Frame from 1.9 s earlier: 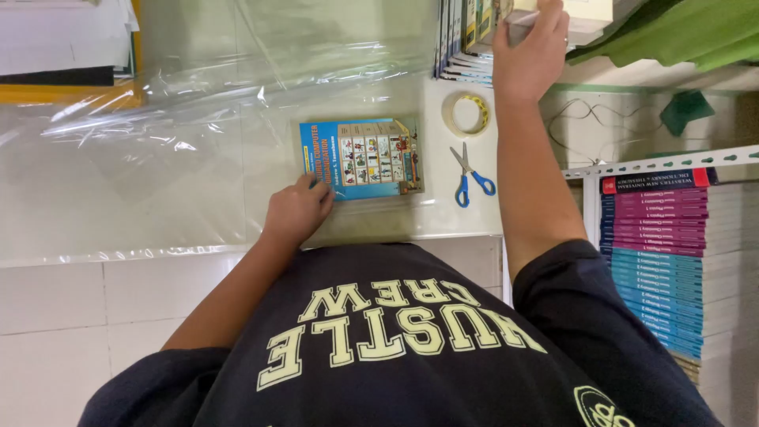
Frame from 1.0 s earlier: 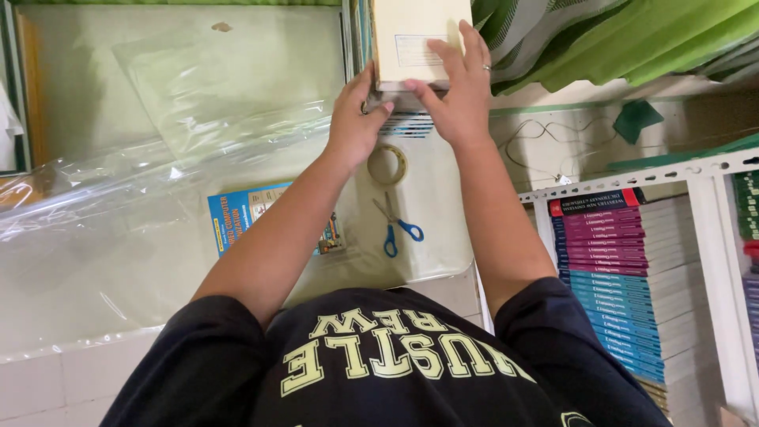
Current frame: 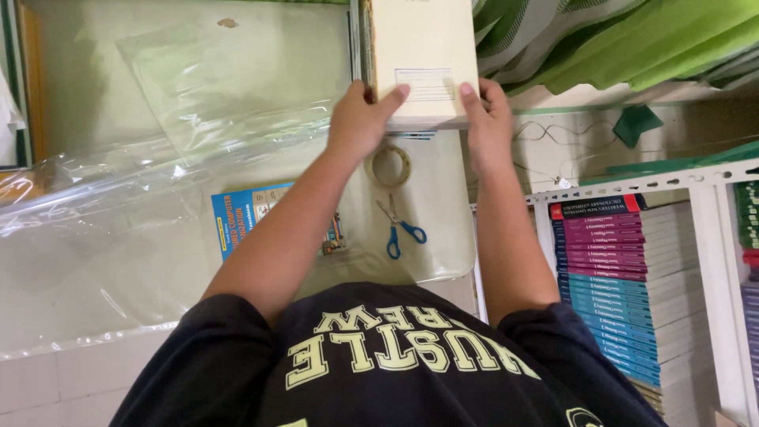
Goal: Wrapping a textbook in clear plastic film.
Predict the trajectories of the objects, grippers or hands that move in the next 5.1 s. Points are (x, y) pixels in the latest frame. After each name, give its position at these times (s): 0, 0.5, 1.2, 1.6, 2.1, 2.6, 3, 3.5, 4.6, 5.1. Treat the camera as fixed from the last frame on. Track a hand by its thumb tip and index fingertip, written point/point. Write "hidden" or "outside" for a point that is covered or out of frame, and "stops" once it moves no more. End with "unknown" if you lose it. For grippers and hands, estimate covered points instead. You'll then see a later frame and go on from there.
blue illustrated textbook: (263, 219) (263, 219) (263, 219) (263, 219) (293, 245) (290, 247) (274, 247) (282, 239) (293, 227) (274, 183)
clear plastic film sheet: (148, 237) (148, 237) (148, 237) (148, 237) (148, 237) (148, 237) (129, 252) (129, 250) (137, 260) (129, 258)
thick cream book: (423, 53) (316, 37) (391, 69) (425, 64) (454, 121) stops
blue illustrated textbook: (410, 60) (421, 62) (456, 81) hidden hidden hidden hidden hidden hidden hidden
left hand: (402, 89)/(381, 101) (261, 59)/(271, 63) (333, 97)/(343, 94) (395, 83)/(375, 91) (270, 237)/(269, 230) (278, 289)/(277, 277) (270, 290)/(271, 283) (268, 299)/(273, 288) (294, 262)/(311, 234) (273, 219)/(272, 178)
right hand: (456, 92)/(464, 82) (466, 111)/(468, 108) (480, 116)/(477, 93) (498, 94)/(484, 82) (358, 255)/(362, 229) (343, 271)/(341, 266) (340, 274)/(334, 270) (348, 281)/(334, 273) (335, 300)/(337, 301) (339, 308)/(341, 312)

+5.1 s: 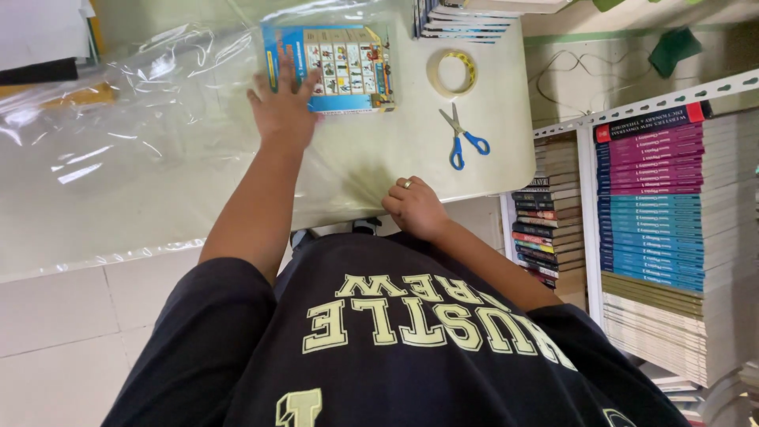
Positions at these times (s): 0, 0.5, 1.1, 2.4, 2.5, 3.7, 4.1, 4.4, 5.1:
blue illustrated textbook: (328, 69) (335, 73) (341, 86) (331, 69) (333, 77) (336, 95) (332, 90) (332, 91) (325, 94)
clear plastic film sheet: (190, 142) (182, 142) (185, 149) (176, 138) (180, 141) (186, 138) (179, 131) (178, 135) (186, 136)
left hand: (323, 117)/(322, 70) (286, 173)/(297, 152) (317, 223)/(314, 188) (289, 153)/(274, 99) (290, 155)/(270, 92) (280, 170)/(266, 127) (273, 175)/(260, 138) (273, 177)/(265, 136) (284, 161)/(276, 118)
right hand: (393, 208)/(396, 211) (394, 215)/(396, 214) (358, 142)/(348, 103) (354, 121)/(322, 82) (354, 130)/(324, 91) (355, 147)/(327, 111) (351, 141)/(321, 105) (352, 142)/(321, 106) (348, 144)/(328, 101)

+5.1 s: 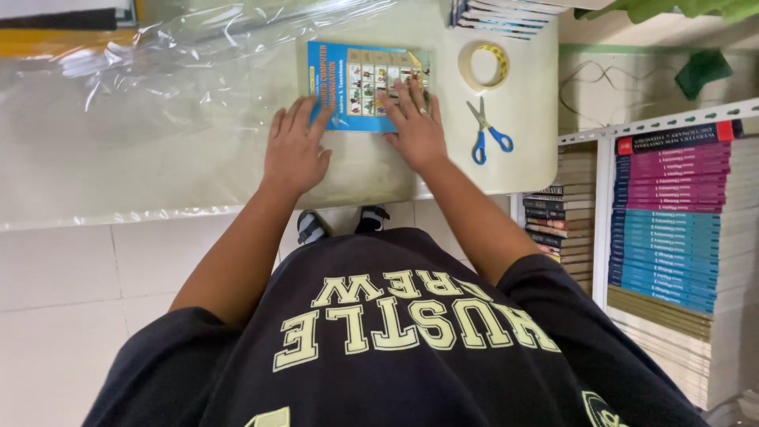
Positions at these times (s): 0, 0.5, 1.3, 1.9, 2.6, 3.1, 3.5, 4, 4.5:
blue illustrated textbook: (369, 88) (370, 96) (382, 95) (385, 104) (379, 104) stops
clear plastic film sheet: (208, 119) (208, 119) (208, 119) (235, 123) (216, 136) (231, 128) (239, 125) stops
left hand: (324, 153)/(323, 110) (332, 142)/(313, 102) (343, 152)/(325, 115) (344, 159)/(326, 123) (294, 143)/(262, 135) (315, 140)/(301, 131) (337, 141)/(324, 125) (331, 142)/(318, 109) (331, 144)/(314, 111)
right hand: (387, 141)/(372, 96) (432, 151)/(453, 121) (466, 135)/(461, 117) (457, 137)/(456, 139) (449, 130)/(455, 124) (427, 139)/(441, 110) (453, 122)/(451, 116) (447, 125)/(445, 123) (443, 125)/(447, 126)

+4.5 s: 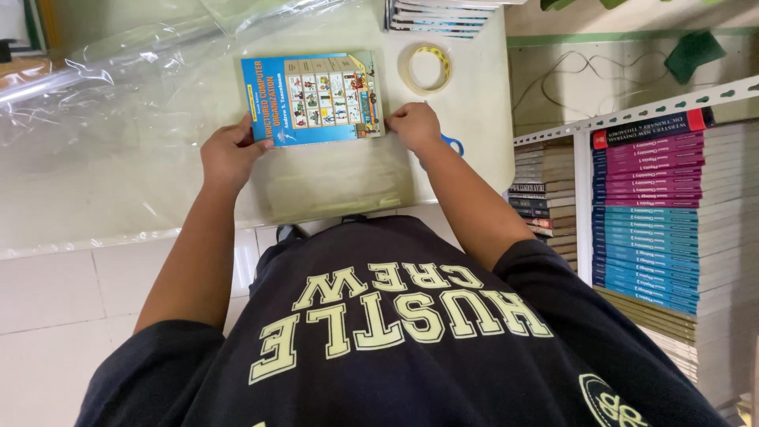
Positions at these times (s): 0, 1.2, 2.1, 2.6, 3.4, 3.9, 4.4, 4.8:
blue illustrated textbook: (313, 100) (320, 83) (320, 83) (320, 83) (312, 76) (312, 82) (308, 81) (302, 84)
clear plastic film sheet: (172, 136) (166, 128) (169, 114) (178, 138) (152, 128) (153, 133) (149, 131) (141, 128)
left hand: (271, 147)/(250, 115) (268, 198)/(257, 180) (265, 73)/(253, 75) (266, 76)/(255, 56) (284, 79)/(281, 41) (280, 76)/(280, 35) (297, 52)/(304, 34) (283, 73)/(300, 37)
right hand: (389, 121)/(393, 122) (379, 186)/(384, 165) (391, 88)/(396, 81) (382, 71)/(389, 67) (371, 51)/(375, 45) (340, 53)/(338, 24) (315, 81)/(320, 71) (308, 71)/(312, 63)

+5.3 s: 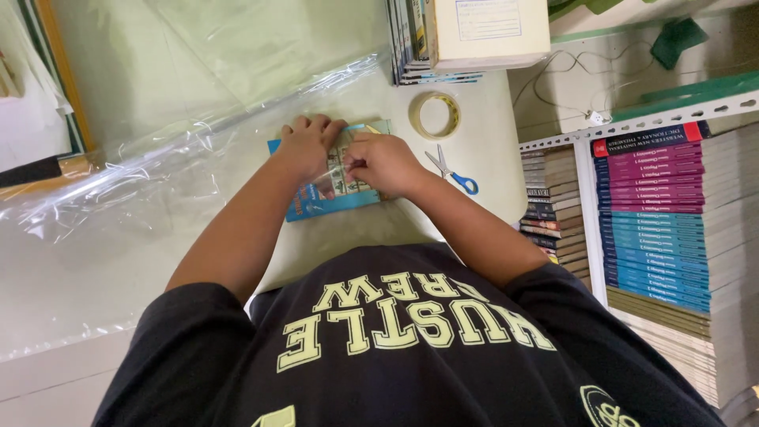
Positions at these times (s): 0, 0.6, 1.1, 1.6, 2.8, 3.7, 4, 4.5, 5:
blue illustrated textbook: (336, 170) (327, 162) (325, 157) (332, 170) (332, 170) (326, 174) (329, 169) (329, 170) (323, 162)
clear plastic film sheet: (190, 225) (183, 230) (170, 228) (173, 230) (178, 218) (169, 229) (172, 229) (190, 229) (195, 218)
left hand: (329, 199)/(343, 122) (320, 193)/(339, 119) (325, 218)/(353, 167) (328, 159)/(330, 182) (285, 142)/(280, 140) (286, 168)/(285, 160) (292, 191)/(298, 180) (335, 224)/(361, 190) (333, 210)/(360, 182)
right hand: (352, 179)/(352, 173) (359, 250)/(365, 244) (363, 264)/(369, 260) (361, 177)/(364, 163) (350, 125)/(355, 122) (349, 186)/(342, 145) (339, 182)/(330, 154) (353, 266)/(349, 258) (353, 284)/(342, 279)

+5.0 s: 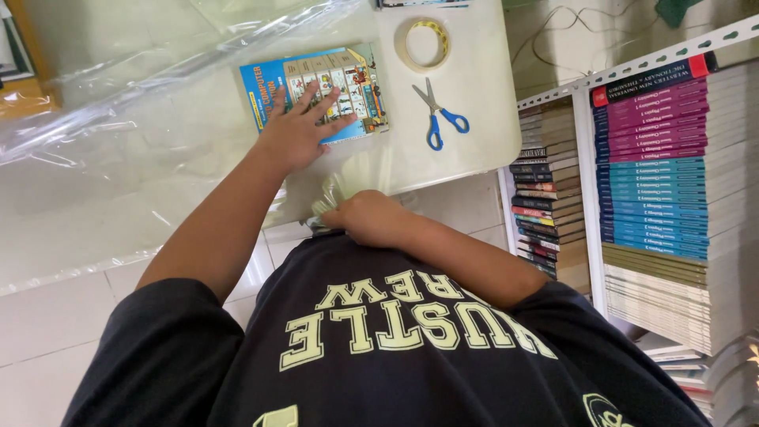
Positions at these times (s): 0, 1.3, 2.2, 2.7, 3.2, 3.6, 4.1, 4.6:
clear plastic film sheet: (172, 154) (164, 152) (186, 149) (151, 139) (151, 139) (151, 139) (151, 139) (142, 134)
left hand: (325, 151)/(354, 119) (271, 63)/(265, 60) (275, 58)/(266, 54) (325, 107)/(306, 61) (321, 108)/(299, 59) (317, 110)/(296, 58) (314, 112)/(294, 68) (315, 123)/(293, 59)
right hand: (348, 228)/(337, 223) (370, 45)/(373, 43) (382, 45)/(390, 37) (336, 110)/(331, 66) (326, 112)/(326, 59) (321, 113)/(323, 62) (321, 137)/(312, 100) (324, 77)/(314, 32)

